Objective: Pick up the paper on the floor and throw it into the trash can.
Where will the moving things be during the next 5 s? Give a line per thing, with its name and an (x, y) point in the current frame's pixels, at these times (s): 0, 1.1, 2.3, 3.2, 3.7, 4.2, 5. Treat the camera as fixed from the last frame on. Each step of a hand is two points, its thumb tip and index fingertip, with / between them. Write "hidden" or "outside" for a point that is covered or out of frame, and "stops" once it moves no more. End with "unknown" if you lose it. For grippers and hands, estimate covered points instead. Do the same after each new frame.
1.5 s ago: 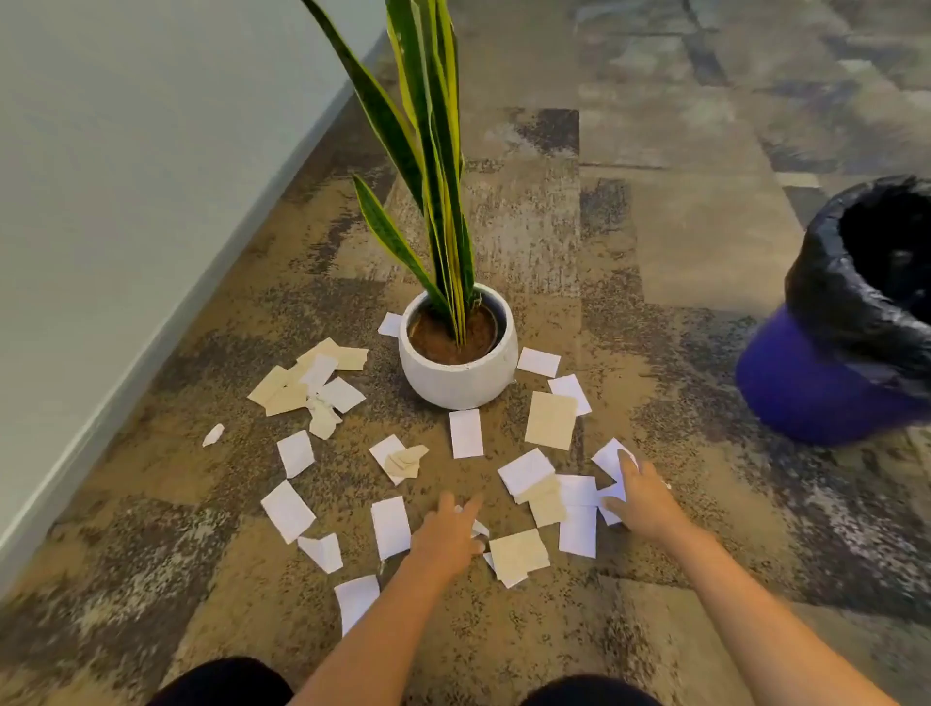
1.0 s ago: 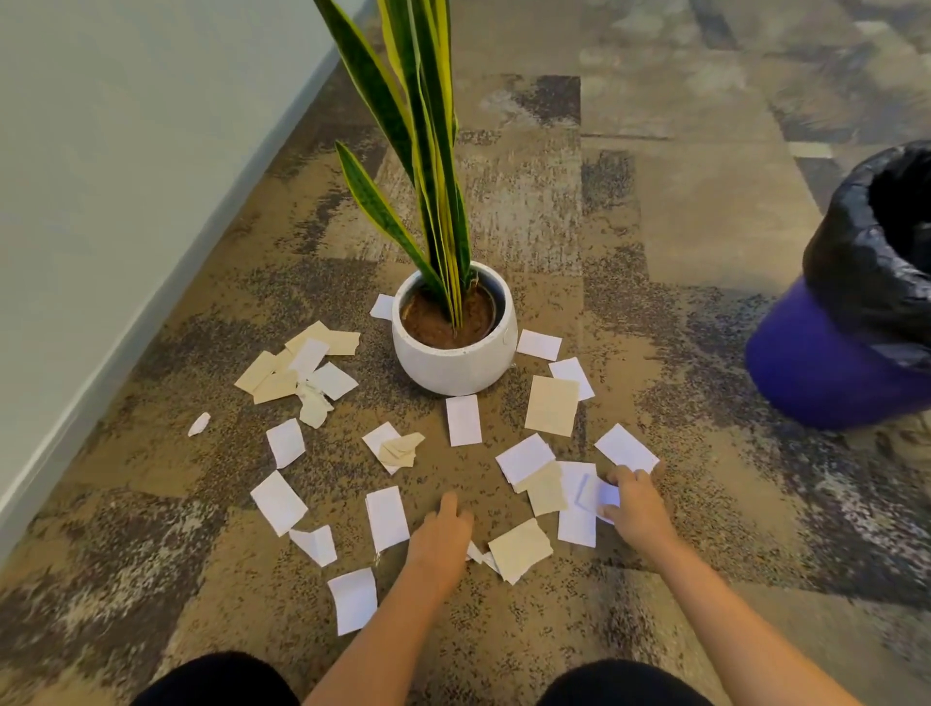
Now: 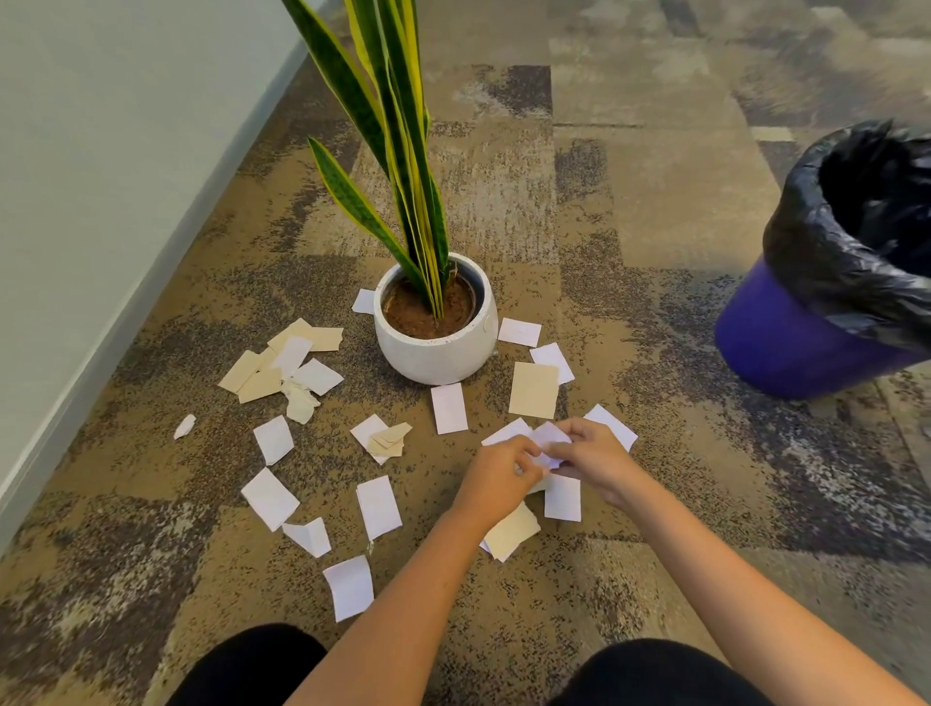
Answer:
white paper scraps: (550, 443) (559, 495) (467, 481) (473, 497) (492, 479) (716, 273) outside
beige paper piece: (512, 533) (498, 473) (443, 472) (451, 485) (471, 471) (703, 257) hidden
white paper piece: (506, 434) (506, 434) (506, 434) (501, 437) (514, 435) (800, 226) hidden
left hand: (541, 467)/(532, 458) (494, 478)/(495, 468) (451, 482)/(443, 472) (456, 494)/(445, 489) (475, 478)/(465, 473) (707, 270)/(694, 266) (924, 225)/(885, 197)
right hand: (552, 450)/(547, 441) (557, 492)/(572, 491) (554, 465)/(566, 448) (503, 444)/(539, 425) (516, 443)/(524, 439) (767, 254)/(770, 263) outside

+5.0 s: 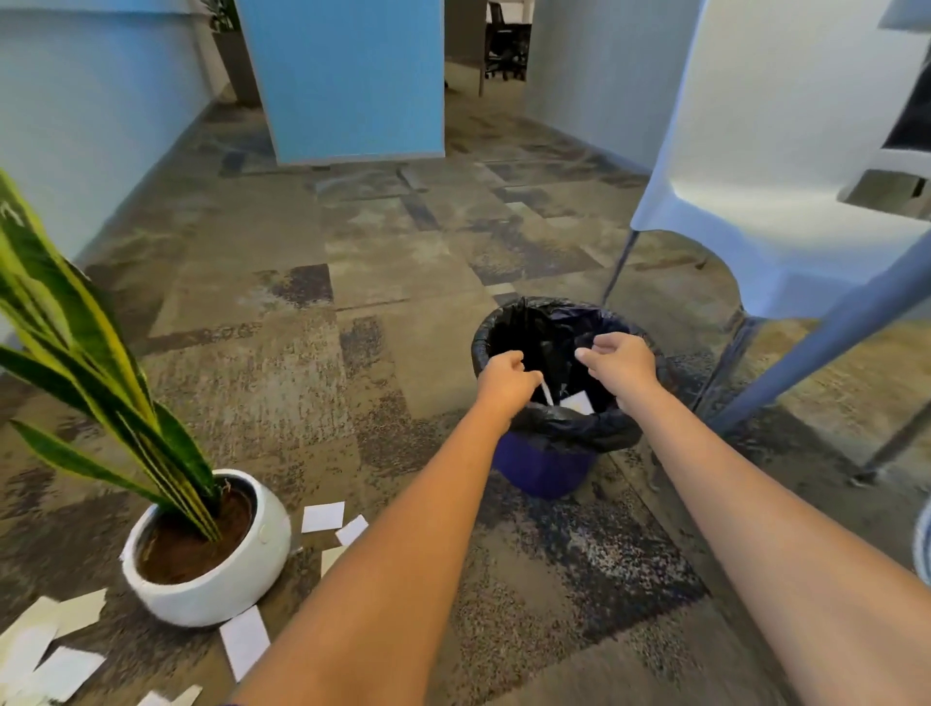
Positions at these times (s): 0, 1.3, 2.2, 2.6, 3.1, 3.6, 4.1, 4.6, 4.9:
white paper pieces: hidden (421, 595) (231, 668) outside outside outside outside outside outside
white paper slip: hidden outside (202, 683) hidden hidden hidden hidden hidden hidden
left hand: (532, 378)/(514, 359) outside (170, 690)/(169, 691) outside outside outside outside outside outside
right hand: (577, 353)/(592, 344) (422, 607)/(437, 573) (222, 685)/(225, 662) outside/(283, 688) outside outside outside outside outside

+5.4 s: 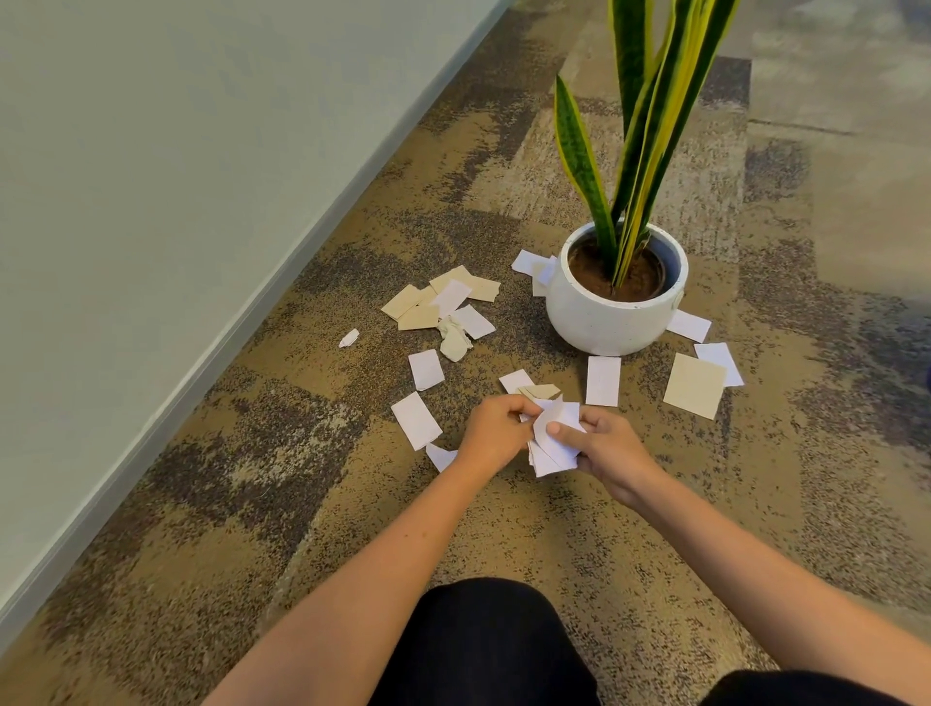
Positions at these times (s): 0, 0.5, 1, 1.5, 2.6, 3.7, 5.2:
white paper pieces: (554, 437) (566, 449) (594, 468) (570, 440) (616, 454) outside hidden
bent white paper scrap: (439, 457) (439, 457) (441, 477) (570, 413) hidden hidden hidden
white paper rectangle: (416, 421) (416, 421) (416, 421) (416, 421) (418, 412) outside hidden
left hand: (539, 424)/(543, 420) (505, 431)/(521, 409) (453, 460)/(454, 451) (565, 413)/(564, 392) (425, 427)/(397, 412) outside/(929, 242) (700, 384)/(668, 365)
right hand: (549, 429)/(547, 413) (558, 444)/(559, 424) (584, 461)/(586, 443) (563, 424)/(562, 409) (617, 452)/(610, 435) outside (880, 321)/(873, 305)

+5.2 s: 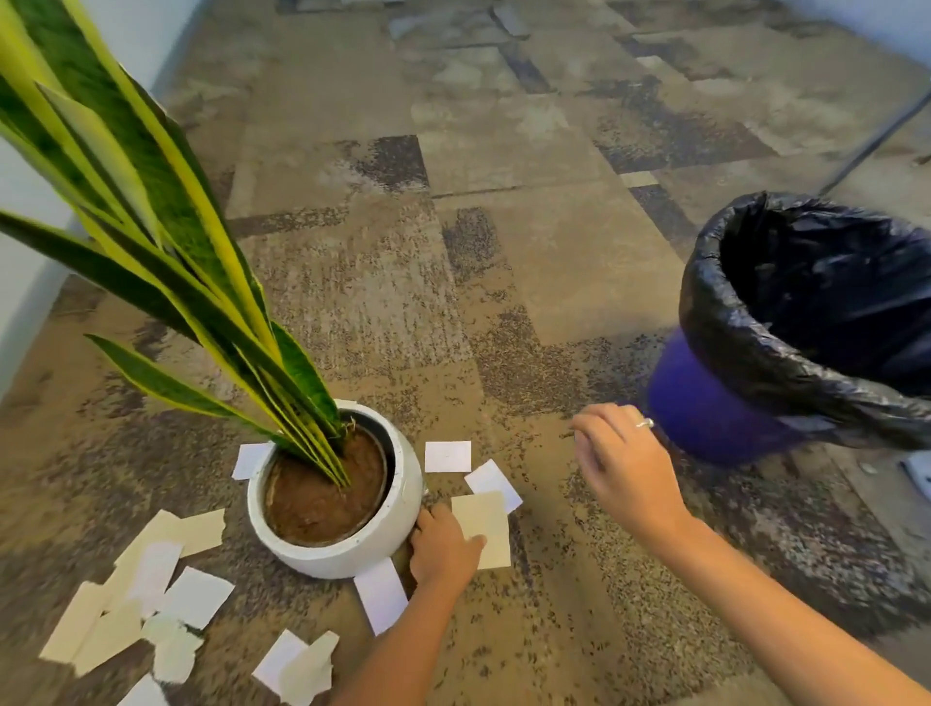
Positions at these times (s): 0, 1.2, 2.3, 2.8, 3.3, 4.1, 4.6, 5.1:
large beige paper piece: (483, 528) (489, 529) (475, 525) (460, 563) (459, 561) (481, 553) (493, 574) (515, 565)
small white paper rectangle: (448, 456) (448, 456) (448, 456) (448, 456) (466, 461) (501, 526) (512, 547) (524, 531)
white paper slip: (381, 595) (381, 595) (381, 595) (381, 595) (381, 595) (381, 595) (381, 587) (455, 572)
left hand: (482, 532)/(447, 517) (473, 530)/(465, 532) (468, 533)/(453, 522) (449, 566)/(454, 561) (446, 562)/(450, 556) (426, 572)/(429, 574) (384, 599)/(365, 610) (444, 586)/(442, 578)
right hand: (582, 444)/(570, 430) (516, 500)/(512, 503) (503, 504)/(503, 501) (458, 469)/(462, 435) (485, 457)/(485, 465) (496, 544)/(493, 537) (509, 564)/(504, 556) (527, 539)/(510, 538)

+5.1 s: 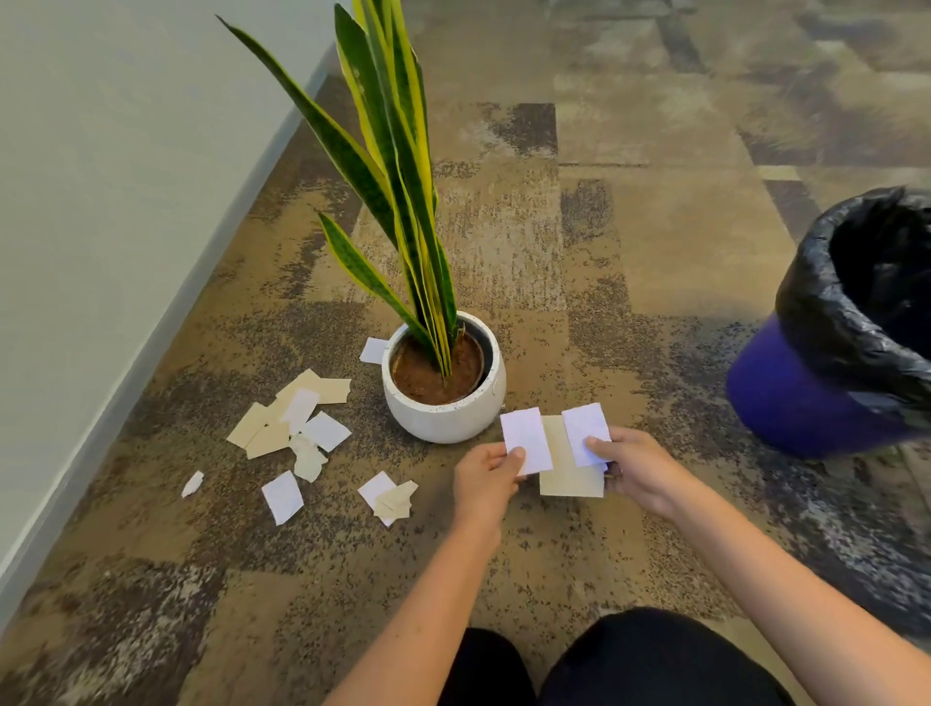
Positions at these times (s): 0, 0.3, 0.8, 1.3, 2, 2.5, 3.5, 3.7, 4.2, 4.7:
large beige paper piece: (572, 460) (563, 463) (508, 490) (492, 496) (453, 498) (362, 472) (308, 465) (306, 470) (305, 470) (302, 487)
white paper slip: (527, 441) (545, 448) (516, 476) (494, 484) (453, 482) hidden hidden hidden hidden hidden
white and beige paper scraps: (388, 498) (388, 498) (388, 498) (389, 495) (388, 488) (369, 456) hidden hidden hidden hidden
white paper piece: (282, 496) (282, 496) (282, 496) (282, 496) (282, 496) (282, 496) (277, 495) (224, 487) (229, 493) (234, 523)
tiny white paper scrap: (192, 483) (192, 483) (192, 483) (192, 483) (192, 483) (192, 483) (192, 483) (192, 483) (208, 519) (225, 555)
left hand: (516, 449)/(514, 447) (534, 453)/(529, 451) (462, 493)/(469, 493) (388, 509)/(378, 515) (379, 492)/(374, 499) (351, 471)/(346, 466) (271, 496)/(263, 506) (219, 488)/(205, 497) (205, 497)/(209, 486) (227, 531)/(220, 521)
right hand: (587, 441)/(573, 438) (574, 426)/(558, 434) (515, 478)/(509, 466) (500, 490)/(501, 482) (461, 489)/(460, 480) (362, 434)/(353, 451) (300, 461)/(313, 454) (298, 463)/(309, 448) (312, 463)/(319, 450) (307, 480)/(302, 470)

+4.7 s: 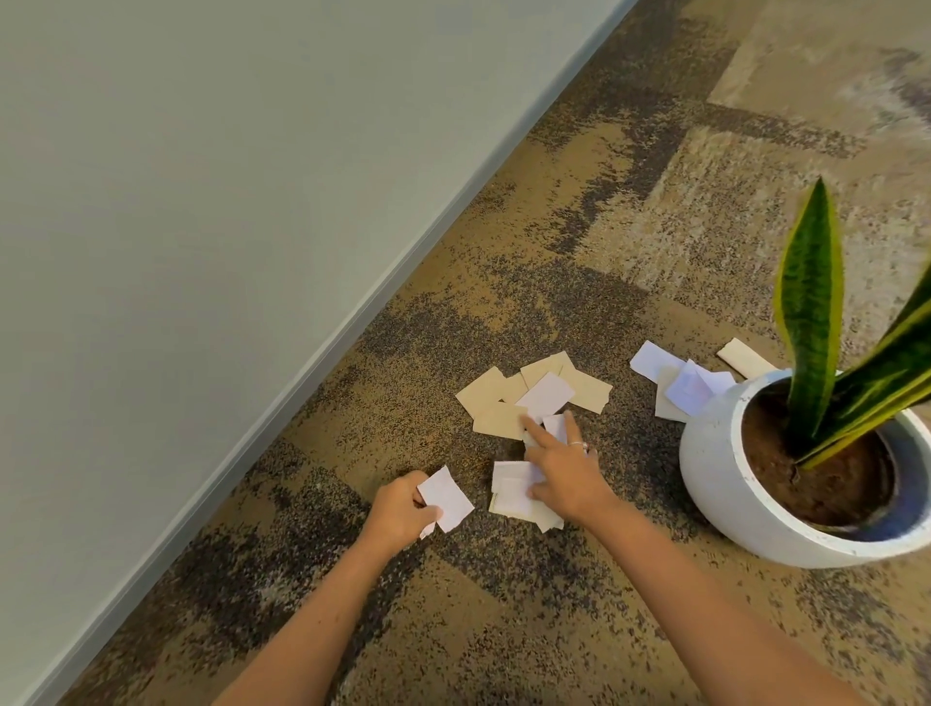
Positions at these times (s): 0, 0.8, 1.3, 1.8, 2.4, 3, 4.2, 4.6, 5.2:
large beige paper piece: (524, 493) (572, 477) (618, 482) (615, 478) (605, 463) (632, 482) outside hidden hidden
white paper piece: (445, 499) (484, 485) (599, 464) hidden hidden hidden hidden hidden hidden
tiny white paper scrap: (428, 530) (476, 524) hidden hidden hidden hidden hidden hidden hidden
torn beige paper scrap: hidden (571, 542) (571, 542) (571, 542) (571, 542) (545, 500) outside hidden hidden
left hand: (438, 507)/(430, 486) (485, 499)/(480, 488) (611, 496)/(604, 473) (604, 500)/(608, 472) (556, 535)/(556, 491) (543, 501)/(536, 516) unknown
right hand: (534, 491)/(527, 473) (584, 493)/(599, 488) (621, 493)/(605, 460) (606, 491)/(601, 459) (604, 475)/(608, 456) (633, 492)/(639, 465) unknown

